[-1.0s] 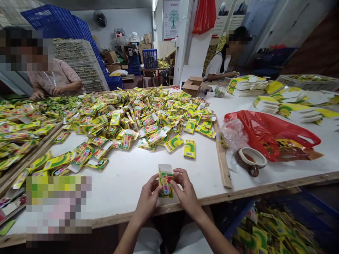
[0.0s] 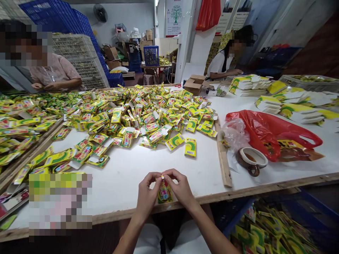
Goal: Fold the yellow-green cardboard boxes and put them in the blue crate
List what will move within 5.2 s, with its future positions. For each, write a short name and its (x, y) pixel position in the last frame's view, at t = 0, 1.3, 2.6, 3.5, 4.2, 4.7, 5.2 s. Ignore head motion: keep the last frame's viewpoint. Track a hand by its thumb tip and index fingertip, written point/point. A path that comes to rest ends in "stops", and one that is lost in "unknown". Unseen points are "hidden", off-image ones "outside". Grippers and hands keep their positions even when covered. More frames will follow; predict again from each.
yellow-green cardboard box: (98, 160) (102, 159) (165, 190) (165, 190) hidden hidden hidden
yellow-green cardboard box: (102, 148) (102, 148) (102, 148) (102, 148) (137, 166) (168, 190) (166, 189)
left hand: (161, 178)/(162, 178) (110, 159)/(97, 153) (161, 179)/(164, 177) (161, 177)/(162, 176) (143, 169)/(138, 156) (163, 183)/(159, 171) (163, 180)/(163, 175)

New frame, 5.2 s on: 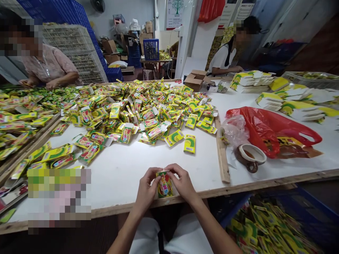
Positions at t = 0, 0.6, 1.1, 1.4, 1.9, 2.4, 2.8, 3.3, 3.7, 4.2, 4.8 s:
yellow-green cardboard box: (68, 173) (68, 173) (68, 173) (70, 170) (149, 174) (165, 183) (168, 183) (167, 185) (168, 184) (199, 186) hidden
left hand: (162, 176)/(162, 171) (160, 174)/(162, 174) (99, 171)/(92, 164) (82, 170)/(71, 168) (151, 175)/(150, 171) (163, 180)/(162, 171) (164, 174)/(163, 170) (164, 174)/(165, 174) (163, 171)/(164, 170) (159, 176)/(158, 169) (161, 178)/(162, 177)

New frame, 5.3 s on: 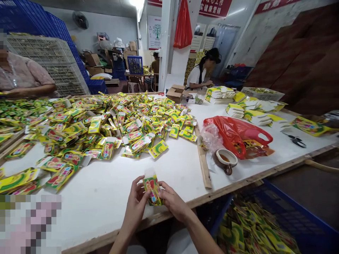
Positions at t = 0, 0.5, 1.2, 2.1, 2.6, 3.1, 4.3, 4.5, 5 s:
yellow-green cardboard box: (153, 190) (151, 197) (150, 202) (150, 201) (161, 196) hidden hidden hidden hidden
yellow-green cardboard box: (108, 150) (108, 150) (108, 150) (108, 150) (108, 150) (107, 150) (146, 203) (146, 202) (163, 200)
left hand: (151, 188)/(146, 176) (147, 194)/(144, 182) (147, 190)/(148, 187) (147, 190)/(148, 187) (144, 182)/(144, 177) (117, 153)/(104, 145) (144, 191)/(147, 190) (145, 188)/(146, 187) (142, 180)/(144, 178)
right hand: (156, 195)/(153, 187) (157, 192)/(155, 179) (152, 187)/(149, 185) (150, 186)/(149, 187) (165, 186)/(163, 186) unknown

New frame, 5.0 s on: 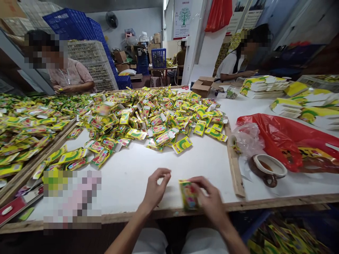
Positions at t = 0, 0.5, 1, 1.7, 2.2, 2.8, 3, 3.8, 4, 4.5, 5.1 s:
yellow-green cardboard box: (155, 146) (160, 163) (168, 191) (167, 196) (167, 196) hidden hidden hidden hidden hidden hidden
yellow-green cardboard box: (163, 138) (163, 138) (163, 138) (163, 138) (163, 138) (161, 142) (175, 165) (171, 198) (169, 198) (171, 196) hidden
right hand: (198, 185)/(194, 185) (214, 195)/(210, 194) (175, 184)/(175, 178) (171, 183)/(168, 184) (169, 183)/(167, 184) (236, 205)/(233, 204) (195, 184)/(194, 179) (172, 181)/(169, 178) (171, 180)/(168, 181) (169, 181)/(167, 183) (210, 171)/(204, 160)

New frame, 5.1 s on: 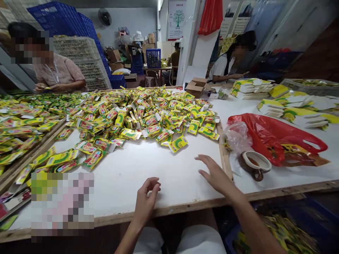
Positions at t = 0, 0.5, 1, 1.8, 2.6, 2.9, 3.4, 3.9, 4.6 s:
yellow-green cardboard box: (178, 144) (177, 145) (167, 188) (168, 194) (166, 192) hidden hidden hidden hidden
yellow-green cardboard box: (94, 158) (94, 158) (94, 158) (94, 158) (94, 158) (89, 160) (160, 190) (164, 191) (164, 194)
left hand: (159, 184)/(159, 180) (160, 186)/(162, 184) (164, 186)/(159, 175) (165, 181)/(165, 180) (164, 181)/(165, 179) (109, 160)/(97, 153) (153, 193)/(162, 179) (162, 190)/(161, 177) (161, 180)/(161, 178)
right hand: (203, 169)/(198, 159) (174, 149)/(174, 141) (170, 174)/(169, 172) (169, 180)/(167, 180) (169, 178)/(167, 180) unknown

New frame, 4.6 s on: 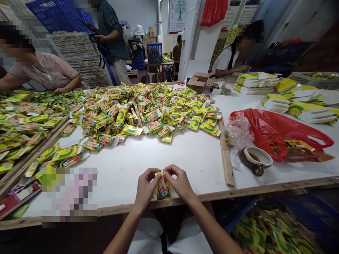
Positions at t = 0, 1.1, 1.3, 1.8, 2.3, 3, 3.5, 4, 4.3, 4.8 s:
yellow-green cardboard box: (164, 132) (164, 132) (164, 132) (160, 163) (164, 184) (164, 189) (164, 185) (163, 185) (164, 187) hidden
left hand: (161, 173)/(161, 172) (158, 176)/(160, 176) (157, 175)/(159, 176) (154, 172)/(148, 164) (163, 179)/(161, 172) (160, 177)/(161, 173) (161, 173)/(161, 172) (161, 173)/(161, 173) (161, 176)/(163, 175) (120, 151)/(124, 142)
right hand: (165, 171)/(163, 172) (186, 150)/(186, 148) (170, 135)/(171, 131) (169, 158)/(169, 159) (168, 176)/(167, 171) (165, 174)/(163, 173) (163, 172)/(163, 171) (163, 171)/(163, 173) (163, 175)/(163, 176) (250, 199)/(248, 196)

